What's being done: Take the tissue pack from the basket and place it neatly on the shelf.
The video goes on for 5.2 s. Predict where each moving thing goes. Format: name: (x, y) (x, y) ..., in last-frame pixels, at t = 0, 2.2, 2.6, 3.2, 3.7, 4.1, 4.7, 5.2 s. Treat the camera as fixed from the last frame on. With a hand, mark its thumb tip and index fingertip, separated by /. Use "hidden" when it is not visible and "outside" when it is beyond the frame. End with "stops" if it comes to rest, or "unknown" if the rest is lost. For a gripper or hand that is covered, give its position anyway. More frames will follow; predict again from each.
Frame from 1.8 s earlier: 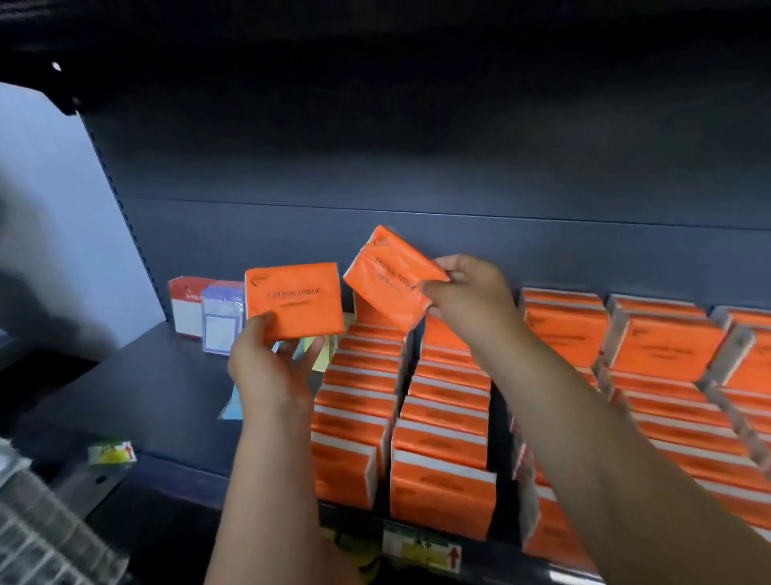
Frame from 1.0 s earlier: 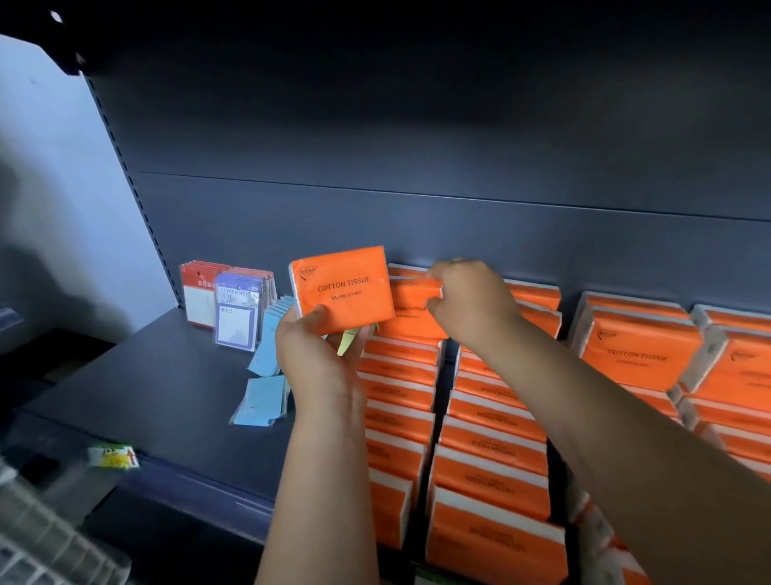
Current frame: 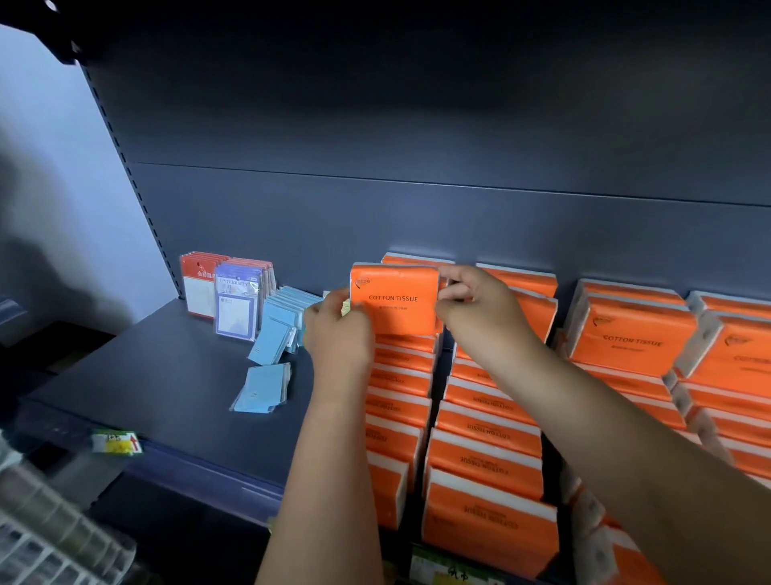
orange tissue pack: (394, 299) hidden hidden hidden (387, 314) stops
orange tissue pack: hidden outside outside outside outside (115, 568) (401, 337) (465, 315)
orange tissue pack: hidden outside outside outside outside (82, 564) (538, 312) (679, 306)
left hand: (360, 301)/(366, 283) outside unknown
right hand: (448, 300)/(433, 267) outside outside outside outside outside/(112, 564) (581, 348)/(587, 322) (721, 345)/(721, 307)

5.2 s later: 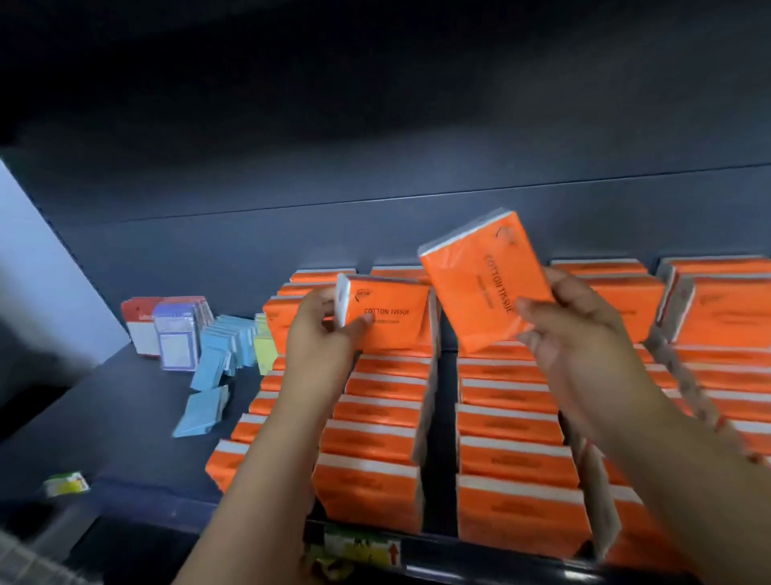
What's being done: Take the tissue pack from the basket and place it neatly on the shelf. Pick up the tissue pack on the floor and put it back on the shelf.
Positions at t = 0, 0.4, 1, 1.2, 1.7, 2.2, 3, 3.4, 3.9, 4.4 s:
orange tissue pack: (385, 314) (391, 320) (396, 320) (399, 320) (396, 322) (402, 323) (383, 322) stops
orange tissue pack: (487, 280) (478, 284) (493, 297) (503, 301) (501, 312) (504, 330) (502, 328) (517, 336) stops
left hand: (366, 316)/(356, 297) (370, 324)/(357, 292) (366, 335)/(379, 285) (376, 336)/(381, 287) (381, 332)/(400, 299) (406, 320)/(411, 301) (477, 350)/(468, 322) (550, 355)/(507, 305) outside outside
right hand: (518, 306)/(510, 276) (508, 307)/(501, 278) (524, 314)/(517, 286) (533, 313)/(529, 286) (529, 323)/(522, 290) (525, 323)/(513, 295) (531, 316)/(532, 284) (619, 375)/(620, 326) outside outside

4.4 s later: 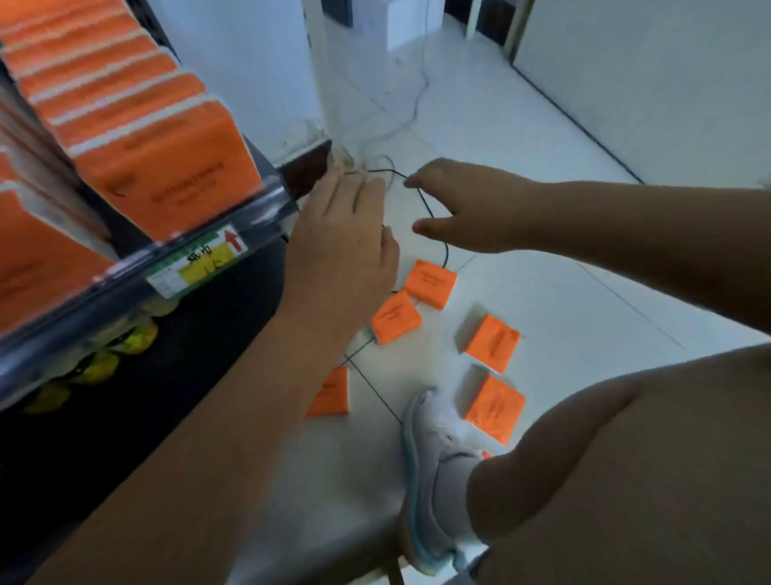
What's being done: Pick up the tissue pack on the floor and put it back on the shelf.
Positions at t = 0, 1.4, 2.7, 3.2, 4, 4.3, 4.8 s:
orange tissue pack: (329, 392) (357, 377) (314, 210) outside outside outside outside
orange tissue pack: (395, 317) (392, 328) (418, 129) outside outside outside outside
left hand: (383, 229)/(372, 184) (363, 392)/(348, 358) (320, 275)/(288, 133) outside outside outside outside
right hand: (414, 220)/(409, 175) (415, 345)/(404, 316) (471, 180)/(440, 32) (228, 90)/outside (83, 24)/outside (64, 40)/outside (81, 15)/outside

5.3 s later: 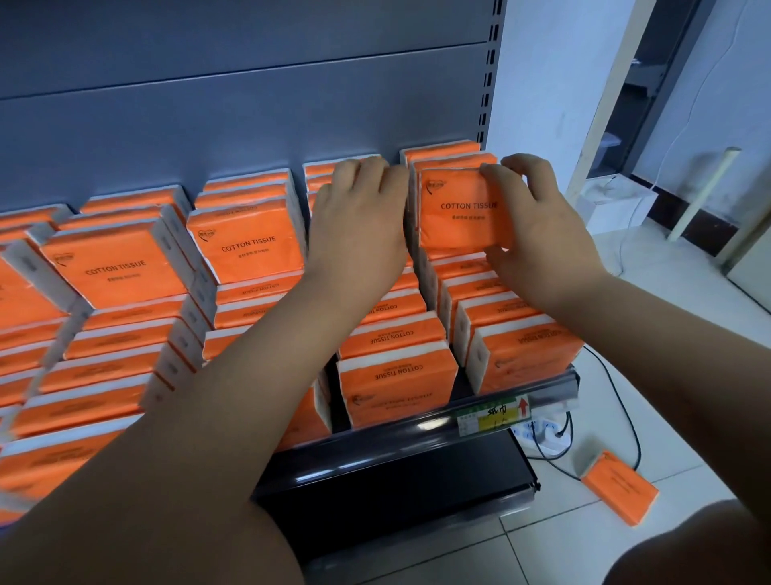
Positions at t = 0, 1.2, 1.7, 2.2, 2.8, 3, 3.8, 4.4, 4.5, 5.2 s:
orange tissue pack: (465, 209) (455, 206) (456, 204) (451, 190) stops
orange tissue pack: (620, 487) (620, 487) (620, 487) (620, 487) (620, 487) (620, 487) (620, 487) (619, 494) (618, 497) (633, 450)
orange tissue pack: outside outside outside outside outside outside outside outside outside (711, 487)
left hand: (375, 217)/(391, 180) (420, 186)/(430, 196) (427, 196)/(438, 198) (455, 232)/(447, 202) (566, 270)/(537, 208) (685, 287)/(661, 225) (675, 491)/(666, 469) (604, 504)/(626, 475) (603, 509)/(623, 476) (621, 478)/(641, 424)
right hand: (500, 243)/(492, 167) (488, 239)/(484, 169) (474, 231)/(487, 163) (478, 231)/(487, 170) (579, 281)/(600, 218) (700, 297)/(710, 231) outside (688, 584)/outside (676, 579)/outside (716, 533)/(742, 477)

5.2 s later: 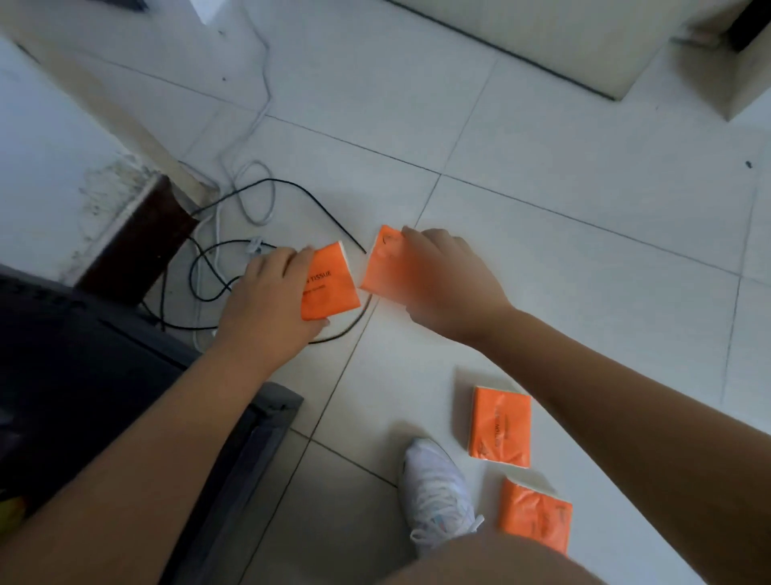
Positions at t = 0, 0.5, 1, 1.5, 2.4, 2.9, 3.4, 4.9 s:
orange tissue pack: (325, 282) (116, 157) hidden hidden hidden hidden hidden hidden
orange tissue pack: (395, 264) (315, 68) hidden hidden hidden hidden hidden hidden
left hand: (327, 326)/(307, 252) (164, 288)/(15, 35) unknown
right hand: (419, 304)/(412, 229) (414, 160)/outside unknown

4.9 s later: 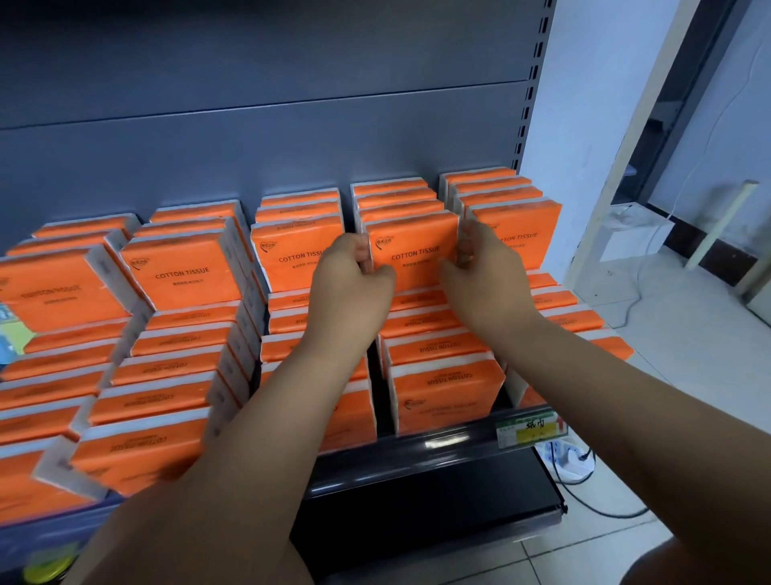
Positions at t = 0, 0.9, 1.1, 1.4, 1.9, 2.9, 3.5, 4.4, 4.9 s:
left hand: (383, 264)/(391, 245) (383, 275)/(394, 258) (389, 275)/(391, 258) (396, 282)/(399, 256) (399, 284)/(391, 247) outside outside outside outside
right hand: (449, 255)/(451, 222) (429, 273)/(437, 236) (433, 273)/(442, 260) (455, 279)/(448, 267) (443, 285)/(447, 277) outside outside outside outside

